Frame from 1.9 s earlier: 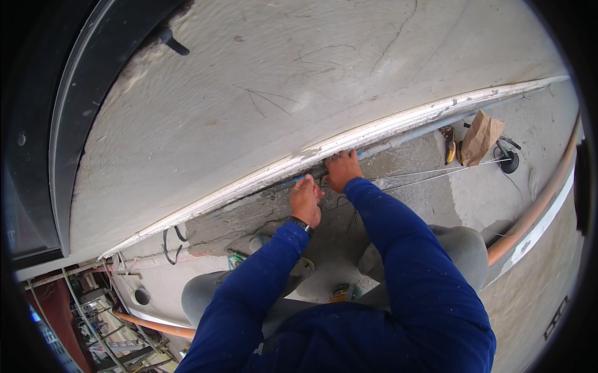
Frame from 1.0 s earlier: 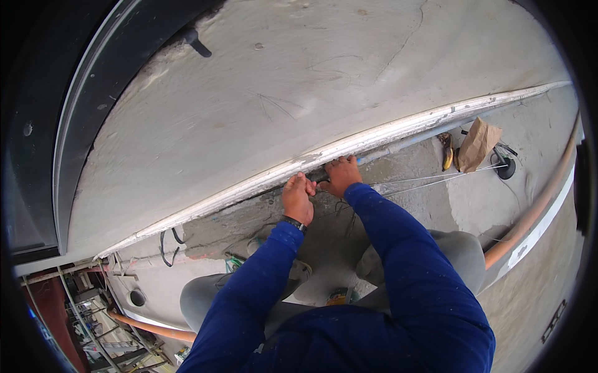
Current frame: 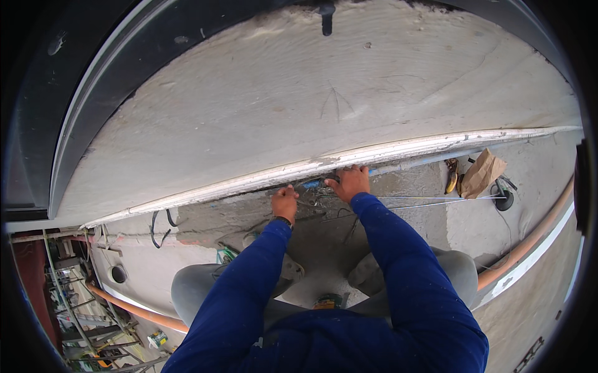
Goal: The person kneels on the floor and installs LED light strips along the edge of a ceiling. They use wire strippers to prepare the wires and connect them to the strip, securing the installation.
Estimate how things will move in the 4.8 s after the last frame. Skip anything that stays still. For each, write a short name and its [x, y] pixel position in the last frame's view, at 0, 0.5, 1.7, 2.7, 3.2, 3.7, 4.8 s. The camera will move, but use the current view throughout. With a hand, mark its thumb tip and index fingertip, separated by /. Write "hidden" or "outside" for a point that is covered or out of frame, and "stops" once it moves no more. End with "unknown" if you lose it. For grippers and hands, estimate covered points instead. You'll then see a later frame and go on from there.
black rubber strip: [308, 184] [326, 180] [326, 183] [333, 191] [326, 185] stops
left hand: [290, 185]/[293, 194] [324, 203]/[326, 180] [328, 197]/[322, 182] [336, 202]/[340, 205] [322, 187]/[325, 192] [319, 183]/[322, 194] [321, 187]/[324, 195]
right hand: [327, 181]/[340, 176] [329, 181]/[341, 177] [338, 191]/[331, 177] [336, 191]/[329, 179] [336, 188]/[332, 177] stops

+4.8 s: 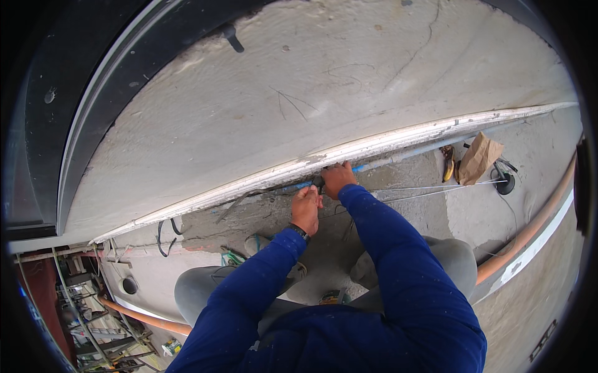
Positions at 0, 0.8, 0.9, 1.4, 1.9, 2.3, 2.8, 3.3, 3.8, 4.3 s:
left hand: [313, 185]/[317, 193] [312, 185]/[315, 195] [312, 186]/[315, 195] [306, 182]/[311, 190] [299, 174]/[303, 181] [308, 183]/[308, 178] [306, 201]/[293, 186] [315, 195]/[316, 173] [323, 190]/[320, 172] [324, 199]/[320, 190]

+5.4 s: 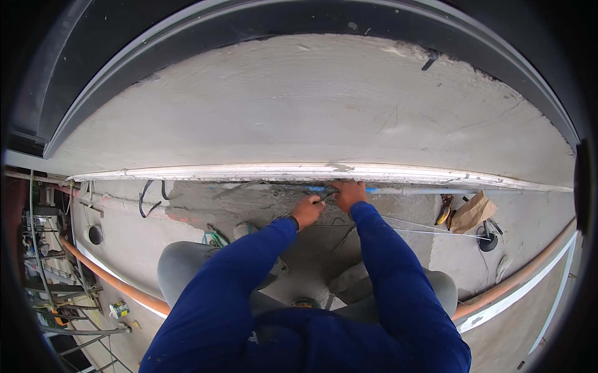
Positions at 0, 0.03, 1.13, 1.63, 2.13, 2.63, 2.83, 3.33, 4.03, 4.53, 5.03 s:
black rubber strip: [323, 198] [324, 196] [366, 247] [313, 200] [326, 207] [327, 209] [327, 210] [328, 203] [320, 191] [326, 186] [318, 188]
left hand: [324, 204]/[322, 206] [322, 201]/[321, 203] [390, 266]/[376, 289] [291, 218]/[292, 210] [320, 230]/[321, 228] [321, 237]/[324, 236] [321, 237]/[324, 236] [322, 222]/[326, 221] [305, 203]/[309, 192] [309, 199]/[322, 182] [304, 195]/[307, 180]
right hand: [336, 196]/[334, 185] [336, 196]/[333, 184] [337, 192]/[334, 182] [338, 192]/[335, 181] [337, 193]/[335, 182] [337, 193]/[336, 181] [338, 193]/[336, 181] [337, 194]/[336, 181] [328, 186]/[336, 186] stops

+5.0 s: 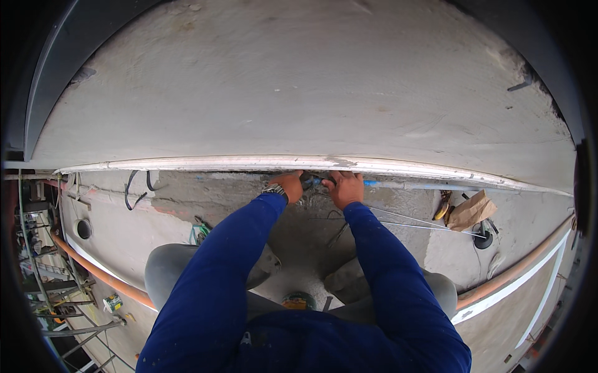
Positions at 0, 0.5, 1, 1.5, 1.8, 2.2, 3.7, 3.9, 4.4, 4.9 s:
black rubber strip: [309, 181] [315, 182] [317, 180] [304, 180] [287, 186] [324, 185] [327, 193] [321, 193] [324, 199] [336, 193]
left hand: [294, 189]/[297, 172] [305, 188]/[307, 172] [307, 191]/[312, 172] [294, 185]/[296, 182] [261, 207]/[260, 212] [320, 197]/[322, 184] [322, 191]/[326, 181] [319, 191]/[324, 181] [309, 186]/[317, 174] [309, 189]/[315, 172]
right hand: [324, 182]/[332, 175] [329, 186]/[329, 178] [330, 183]/[329, 178] [329, 183]/[328, 177] [327, 184]/[326, 179] [329, 184]/[329, 179] [322, 200]/[327, 195] [317, 194]/[317, 193] [322, 215]/[321, 217] [344, 196]/[340, 199]

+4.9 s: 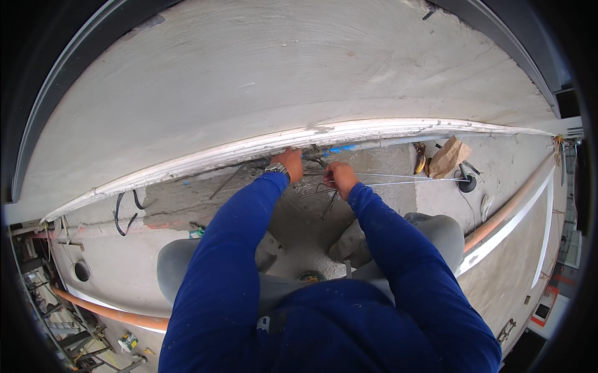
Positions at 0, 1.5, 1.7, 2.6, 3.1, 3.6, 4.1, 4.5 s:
black rubber strip: [320, 165] [315, 180] [319, 176] [318, 173] stops
left hand: [294, 168]/[295, 152] [315, 175]/[314, 180] [305, 164]/[303, 155] [301, 162]/[304, 157] [301, 163]/[302, 158] [301, 163]/[302, 158] [308, 171]/[310, 157] [309, 168]/[313, 153]
right hand: [328, 166]/[325, 170] [320, 186]/[323, 186] [320, 181]/[322, 183] [320, 180]/[316, 183] stops

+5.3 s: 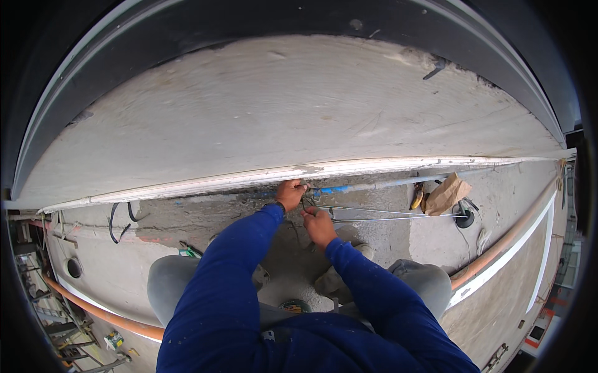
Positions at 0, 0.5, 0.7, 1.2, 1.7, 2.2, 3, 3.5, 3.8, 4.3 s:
black rubber strip: [305, 204] [307, 202] [306, 202] [312, 203] [312, 205] [311, 205] [336, 209] [340, 212] [352, 205] [337, 210]
left hand: [304, 186]/[306, 186] [305, 189]/[310, 189] [303, 191]/[308, 190] [300, 196]/[302, 193] [303, 200]/[303, 195] [306, 197]/[305, 195] [305, 192]/[303, 189] [308, 188]/[304, 189] [309, 189]/[303, 192] [300, 188]/[293, 193]
right hand: [304, 213]/[302, 215] [307, 211]/[305, 212] [307, 211]/[305, 212] [317, 197]/[315, 196] [316, 197]/[313, 195] [316, 198]/[312, 197] [345, 182]/[342, 186] [360, 192]/[365, 186] [327, 193]/[331, 192] [324, 186]/[317, 186]

